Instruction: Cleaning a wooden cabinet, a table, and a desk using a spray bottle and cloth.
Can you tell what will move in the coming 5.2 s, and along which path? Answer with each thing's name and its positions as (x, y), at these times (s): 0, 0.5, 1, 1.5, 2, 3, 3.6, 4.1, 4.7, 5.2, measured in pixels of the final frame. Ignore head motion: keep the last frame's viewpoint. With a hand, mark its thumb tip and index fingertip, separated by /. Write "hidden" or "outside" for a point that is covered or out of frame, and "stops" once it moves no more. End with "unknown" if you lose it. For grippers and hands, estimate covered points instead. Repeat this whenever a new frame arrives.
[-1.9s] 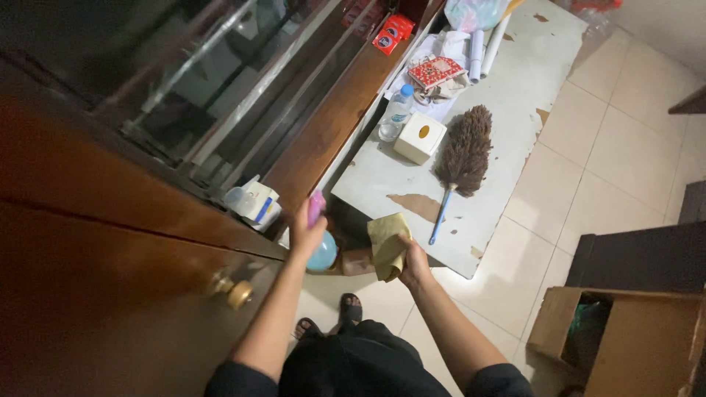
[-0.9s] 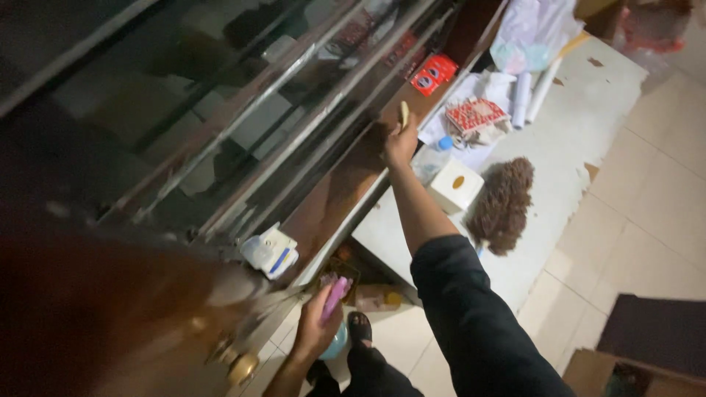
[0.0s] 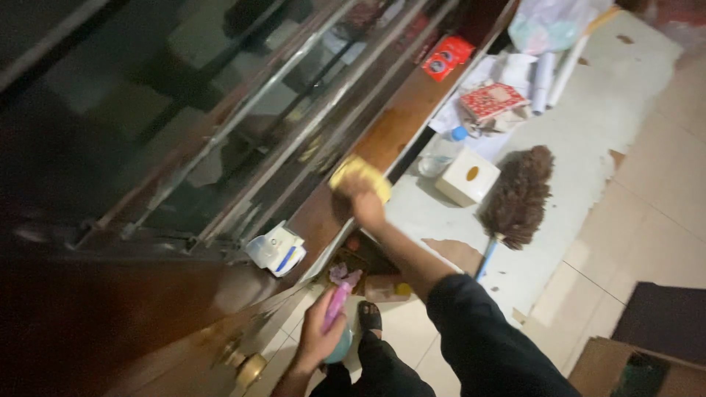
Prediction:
blue spray bottle with pink trigger: (342, 337) (350, 341) (351, 331) (352, 331) (350, 340) (353, 331) (349, 311) (347, 303) (344, 302) (345, 308)
yellow cleaning cloth: (360, 176) (411, 132) (404, 126) (335, 227) (413, 129) (428, 100) (358, 193) (405, 136) (339, 194) (420, 114)
left hand: (345, 311)/(341, 283) (352, 315)/(352, 287) (349, 305)/(347, 286) (352, 309)/(349, 284) (347, 312)/(344, 292) (350, 307)/(351, 283) (351, 284)/(342, 262) (347, 277)/(345, 256) (343, 278)/(340, 253) (343, 283)/(340, 260)
right hand: (361, 191)/(351, 178) (410, 144)/(416, 131) (396, 144)/(391, 121) (345, 246)/(322, 237) (399, 132)/(406, 117) (418, 112)/(435, 95) (350, 216)/(341, 196) (401, 148)/(408, 130) (340, 215)/(330, 202) (408, 119)/(422, 105)

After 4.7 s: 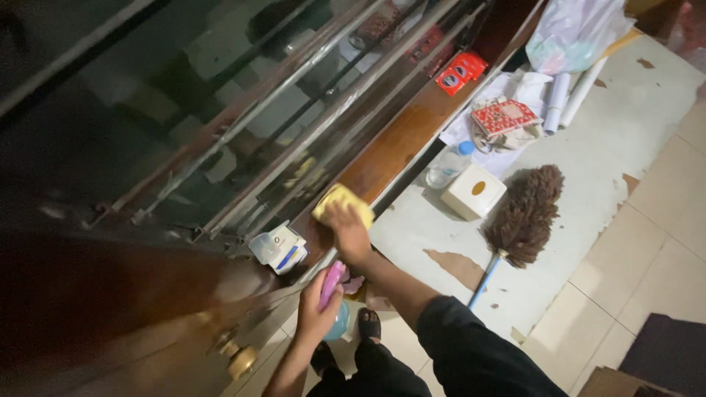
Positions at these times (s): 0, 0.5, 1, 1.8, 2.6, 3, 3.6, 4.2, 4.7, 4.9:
blue spray bottle with pink trigger: (339, 316) (339, 323) (335, 321) (343, 343) (343, 342) (339, 353) (346, 364) (346, 382) outside outside
yellow cleaning cloth: (343, 204) (431, 128) (401, 132) (362, 198) (334, 243) (373, 195) (387, 305) (456, 335) (435, 341) (435, 350)
brown feather duster with blue handle: (522, 222) (522, 222) (522, 222) (522, 222) (522, 222) (522, 222) (522, 222) (517, 262) (515, 291) (499, 345)
left hand: (339, 292)/(338, 266) (339, 297)/(337, 273) (337, 296)/(337, 276) (343, 316)/(344, 292) (343, 315)/(341, 291) (338, 327)/(338, 302) (347, 335)/(345, 311) (354, 354)/(357, 329) (332, 375)/(337, 347) (333, 374)/(340, 348)
right hand: (343, 225)/(334, 212) (417, 133)/(433, 120) (390, 153)/(392, 135) (383, 205)/(379, 200) (339, 269)/(318, 258) (367, 213)/(365, 194) (407, 300)/(398, 282) (457, 317)/(466, 326) (447, 315)/(439, 315) (457, 313)/(447, 314)

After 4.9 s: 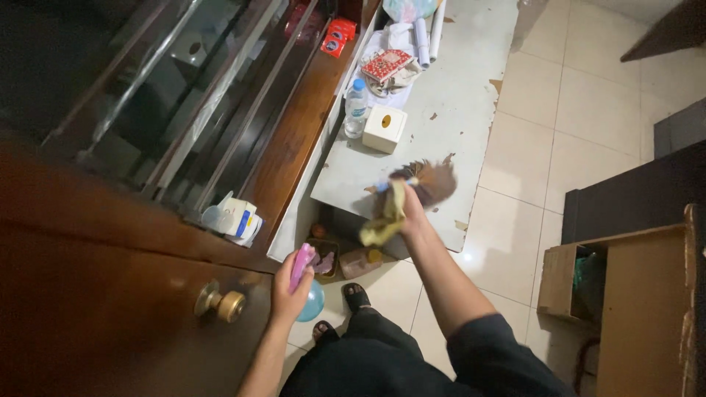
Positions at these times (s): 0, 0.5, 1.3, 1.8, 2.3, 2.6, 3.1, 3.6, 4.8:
blue spray bottle with pink trigger: (312, 296) (297, 303) (285, 286) (287, 281) (304, 288) (331, 298) (389, 267) (418, 241) (454, 179)
yellow cleaning cloth: (386, 218) (300, 137) (253, 122) (269, 143) (394, 238) (451, 269) (527, 282) (546, 255) (444, 112)
brown feather duster with blue handle: (425, 183) (324, 186) (291, 165) (309, 174) (369, 92) stops
left hand: (311, 268)/(308, 248) (293, 276)/(285, 252) (278, 262)/(267, 244) (281, 258)/(276, 236) (310, 257)/(309, 236) (347, 268)/(357, 250) (397, 228)/(394, 223) (421, 203)/(417, 198) (441, 165)/(427, 153)
right hand: (389, 181)/(382, 185) (323, 99)/(315, 106) (262, 92)/(243, 96) (279, 103)/(260, 118) (410, 234)/(400, 226) (469, 276)/(458, 262) (550, 283)/(535, 274) (567, 250)/(553, 248) (456, 114)/(448, 108)

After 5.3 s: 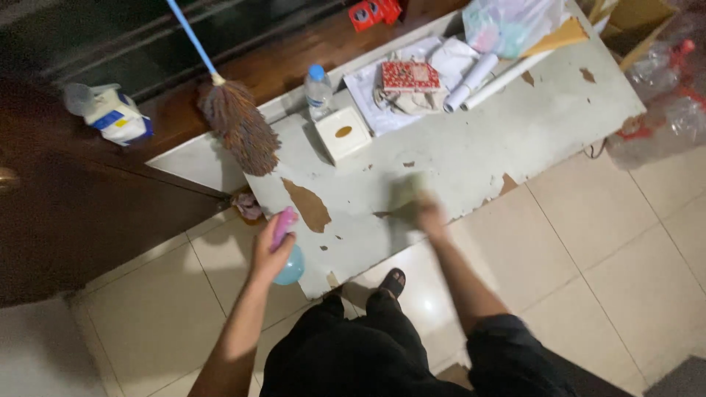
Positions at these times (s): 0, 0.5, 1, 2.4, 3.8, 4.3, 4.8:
blue spray bottle with pink trigger: (289, 261) (278, 264) (280, 256) (286, 241) (380, 202) (455, 166) (456, 184)
yellow cleaning cloth: (407, 195) (349, 225) (445, 194) (320, 249) (484, 267) (504, 235) (563, 155)
left hand: (293, 234)/(290, 209) (282, 237)/(281, 215) (286, 230)/(287, 204) (294, 218)/(298, 196) (418, 177)/(414, 174) (482, 147)/(486, 141) (470, 170)/(477, 156)
right hand: (419, 210)/(419, 201) (356, 234)/(345, 221) (441, 205)/(444, 193) (334, 254)/(328, 250) (497, 270)/(495, 263) (515, 239)/(511, 232) (560, 172)/(564, 160)

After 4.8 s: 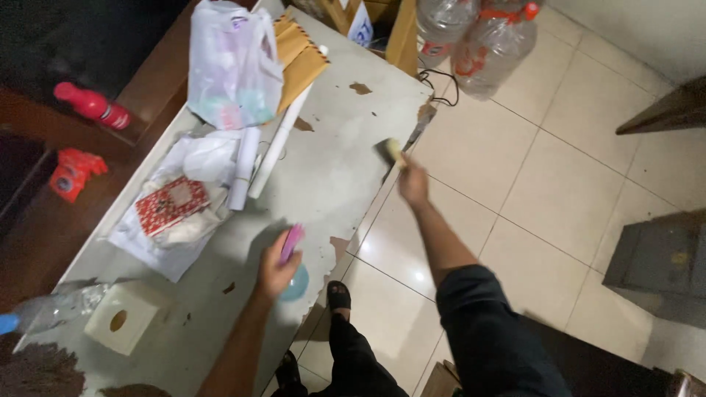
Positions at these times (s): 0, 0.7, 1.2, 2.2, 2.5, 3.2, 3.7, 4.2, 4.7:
blue spray bottle with pink trigger: (293, 278) (247, 366) outside outside outside outside outside outside outside
yellow cleaning cloth: (394, 152) (327, 336) outside outside outside (328, 370) (301, 257) (261, 330) (260, 300)
left hand: (299, 253)/(299, 230) (247, 332)/(236, 309) outside outside outside outside outside outside outside
right hand: (403, 170)/(399, 156) (351, 332)/(335, 313) outside outside outside (335, 363)/(334, 352) (294, 278)/(297, 256) (277, 336)/(278, 330) (259, 326)/(246, 305)

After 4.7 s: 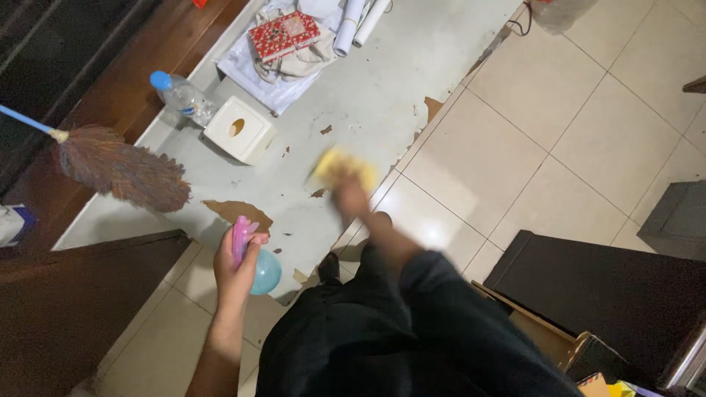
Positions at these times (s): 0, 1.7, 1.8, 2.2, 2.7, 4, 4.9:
blue spray bottle with pink trigger: (261, 269) (288, 228) (286, 229) (275, 245) (237, 277) (346, 374) outside
yellow cleaning cloth: (343, 170) (381, 93) (330, 132) (345, 181) (297, 218) outside outside
left hand: (256, 239)/(246, 218) (285, 204)/(283, 193) (282, 204)/(276, 189) (272, 217)/(266, 200) (233, 246)/(226, 224) (364, 375)/(368, 352) outside
right hand: (338, 193)/(330, 171) (387, 109)/(381, 95) (330, 153)/(326, 135) (360, 186)/(351, 181) (307, 228)/(303, 213) outside/(383, 387) outside

